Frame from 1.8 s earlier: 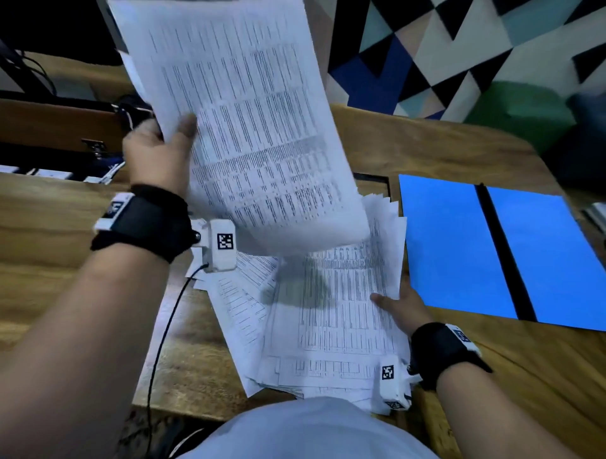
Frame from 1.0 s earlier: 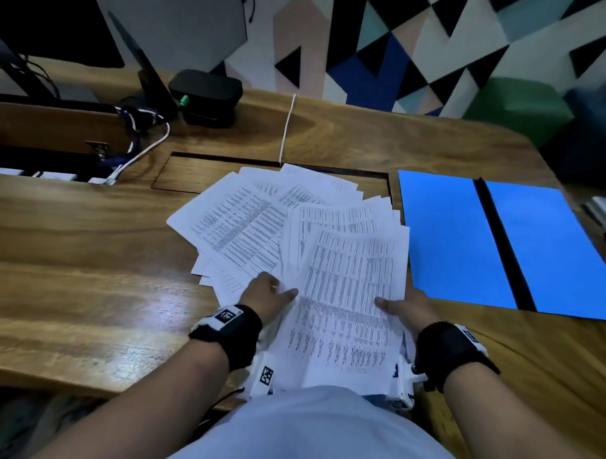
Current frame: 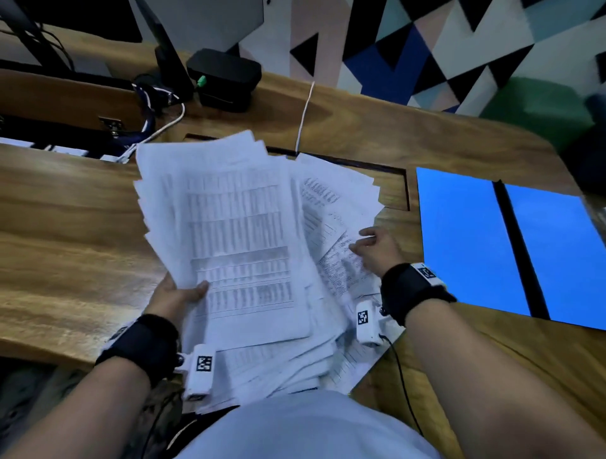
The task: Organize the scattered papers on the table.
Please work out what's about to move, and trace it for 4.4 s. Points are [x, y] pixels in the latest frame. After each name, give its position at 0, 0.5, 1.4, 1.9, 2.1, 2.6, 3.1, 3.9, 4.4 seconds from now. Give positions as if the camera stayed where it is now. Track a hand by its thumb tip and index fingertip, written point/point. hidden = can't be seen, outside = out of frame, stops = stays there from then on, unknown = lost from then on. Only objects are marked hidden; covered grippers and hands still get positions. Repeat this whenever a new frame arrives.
stack of printed white papers: [241, 270] [235, 275] [264, 282] [264, 279] [267, 277] [273, 277] [275, 272] [288, 281] [275, 277]
left hand: [209, 287]/[203, 269] [199, 292]/[188, 274] [240, 288]/[216, 269] [228, 301]/[218, 274] [228, 300]/[218, 272] [228, 302]/[216, 274] [222, 295]/[215, 264] [228, 288]/[220, 267] [233, 284]/[220, 260]
right hand: [347, 243]/[357, 235] [334, 229]/[341, 225] [302, 307]/[327, 304] [350, 271]/[376, 269] [345, 276]/[372, 272] [393, 242]/[400, 236] [393, 262]/[400, 254] [466, 244]/[466, 240] outside

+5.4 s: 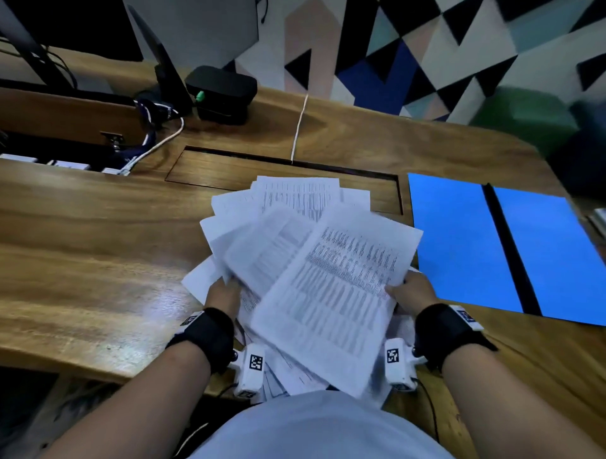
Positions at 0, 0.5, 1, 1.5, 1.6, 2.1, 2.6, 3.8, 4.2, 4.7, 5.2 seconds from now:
stack of printed white papers: [312, 284] [310, 289] [314, 284] [301, 292] [301, 291] [300, 292] [296, 291] [268, 290] stops
left hand: [242, 272]/[243, 278] [253, 268]/[257, 265] [236, 270]/[237, 277] [243, 261]/[235, 293] [238, 260]/[239, 294] [249, 274]/[241, 295] [243, 278]/[244, 298] [230, 303]/[220, 286] [225, 301]/[216, 286] [228, 298]/[206, 284] [230, 289]/[203, 282]
right hand: [386, 288]/[384, 281] [390, 290]/[398, 285] [408, 257]/[405, 257] [320, 259]/[327, 253] [325, 257]/[334, 257] [339, 267]/[340, 262] [333, 272]/[342, 264] [344, 280]/[359, 270] [364, 278]/[371, 282] [367, 230]/[368, 233] [346, 269]/[337, 256]

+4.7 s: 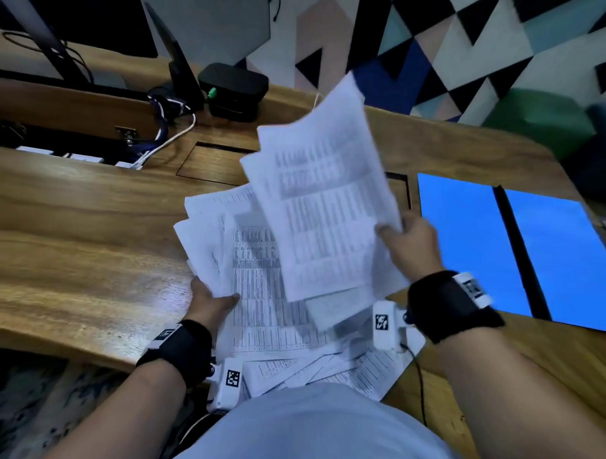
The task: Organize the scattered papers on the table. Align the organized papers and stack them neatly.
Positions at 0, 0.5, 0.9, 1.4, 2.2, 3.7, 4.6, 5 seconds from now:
stack of printed white papers: [279, 284] [276, 282] [276, 283] [266, 286] [287, 290] [303, 276] [335, 262] [372, 150]
left hand: [236, 292]/[215, 277] [238, 283]/[212, 275] [236, 294]/[215, 282] [221, 304]/[210, 286] [251, 279]/[228, 251] [263, 282]/[242, 277] [306, 274]/[319, 248] [310, 217]/[301, 178]
right hand: [376, 227]/[376, 230] [353, 267]/[344, 254] [336, 287]/[342, 290] [335, 258]/[352, 253] [436, 146]/[447, 143] [366, 257]/[368, 245] [338, 280]/[351, 265] [392, 212]/[400, 201]

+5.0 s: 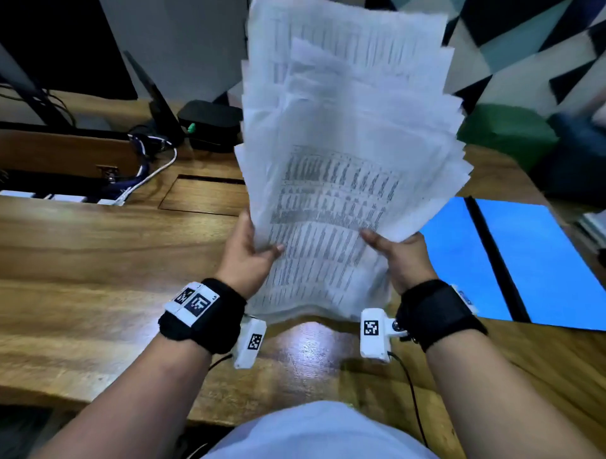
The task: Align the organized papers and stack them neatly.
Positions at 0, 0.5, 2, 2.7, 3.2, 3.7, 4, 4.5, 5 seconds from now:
stack of printed white papers: [336, 175] [317, 183] [321, 224] [328, 240] [328, 249] [325, 219] [314, 229] [313, 233] [318, 246]
left hand: [283, 242]/[271, 206] [293, 238]/[257, 204] [280, 166]/[261, 158] [248, 150]/[256, 176] [255, 143]/[248, 181] [297, 239]/[286, 218] [291, 242]/[277, 216] [286, 252]/[277, 230] [287, 270]/[282, 237]
right hand: [360, 231]/[369, 220] [355, 232]/[370, 209] [373, 206]/[371, 191] [431, 179]/[423, 169] [354, 242]/[389, 189] [359, 232]/[365, 217] [366, 270]/[368, 238] [383, 275]/[385, 268] [366, 269]/[371, 266]

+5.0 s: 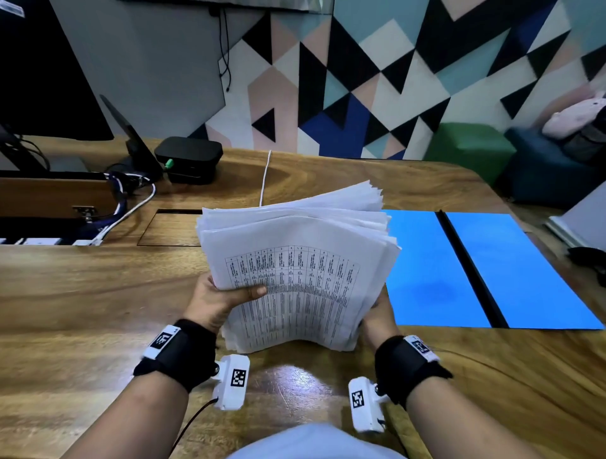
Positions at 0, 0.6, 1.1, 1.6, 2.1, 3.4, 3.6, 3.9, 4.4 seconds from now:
stack of printed white papers: [296, 273] [289, 267] [298, 265] [297, 258] [295, 249] [300, 254] [301, 258] [299, 257] [304, 254]
left hand: [266, 300]/[260, 267] [263, 278]/[244, 250] [258, 225]/[233, 216] [236, 194]/[232, 201] [227, 192]/[235, 195] [259, 214]/[245, 197] [243, 189]/[244, 193] [237, 189]/[246, 198] [271, 238]/[252, 204]
right hand: [345, 291]/[349, 288] [374, 236]/[336, 228] [352, 225]/[401, 191] [333, 228]/[353, 202] [329, 227]/[339, 202] [353, 224]/[350, 202] [353, 225]/[357, 204] [352, 228]/[367, 203] [364, 224]/[368, 212]

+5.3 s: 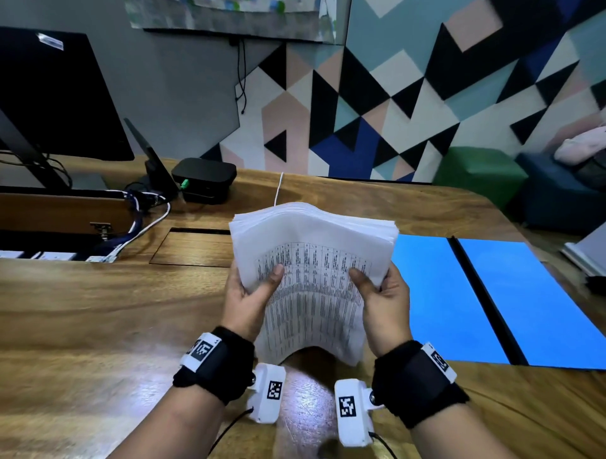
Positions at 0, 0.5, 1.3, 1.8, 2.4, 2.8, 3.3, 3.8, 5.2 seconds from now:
stack of printed white papers: [312, 282] [315, 280] [324, 307] [291, 296] [288, 314] [283, 317] [283, 317] [283, 314] [281, 311]
left hand: [288, 279]/[265, 253] [279, 272]/[253, 239] [253, 285]/[258, 269] [222, 299]/[219, 285] [226, 310]/[218, 294] [233, 320]/[216, 293] [223, 321]/[208, 294] [221, 318]/[207, 298] [216, 305]/[202, 287]
right hand: [351, 275]/[358, 262] [361, 277]/[380, 255] [350, 286]/[373, 280] [355, 299]/[364, 284] [347, 303]/[370, 285] [352, 305]/[366, 278] [355, 314]/[362, 293] [350, 321]/[367, 295] [358, 301]/[377, 275]

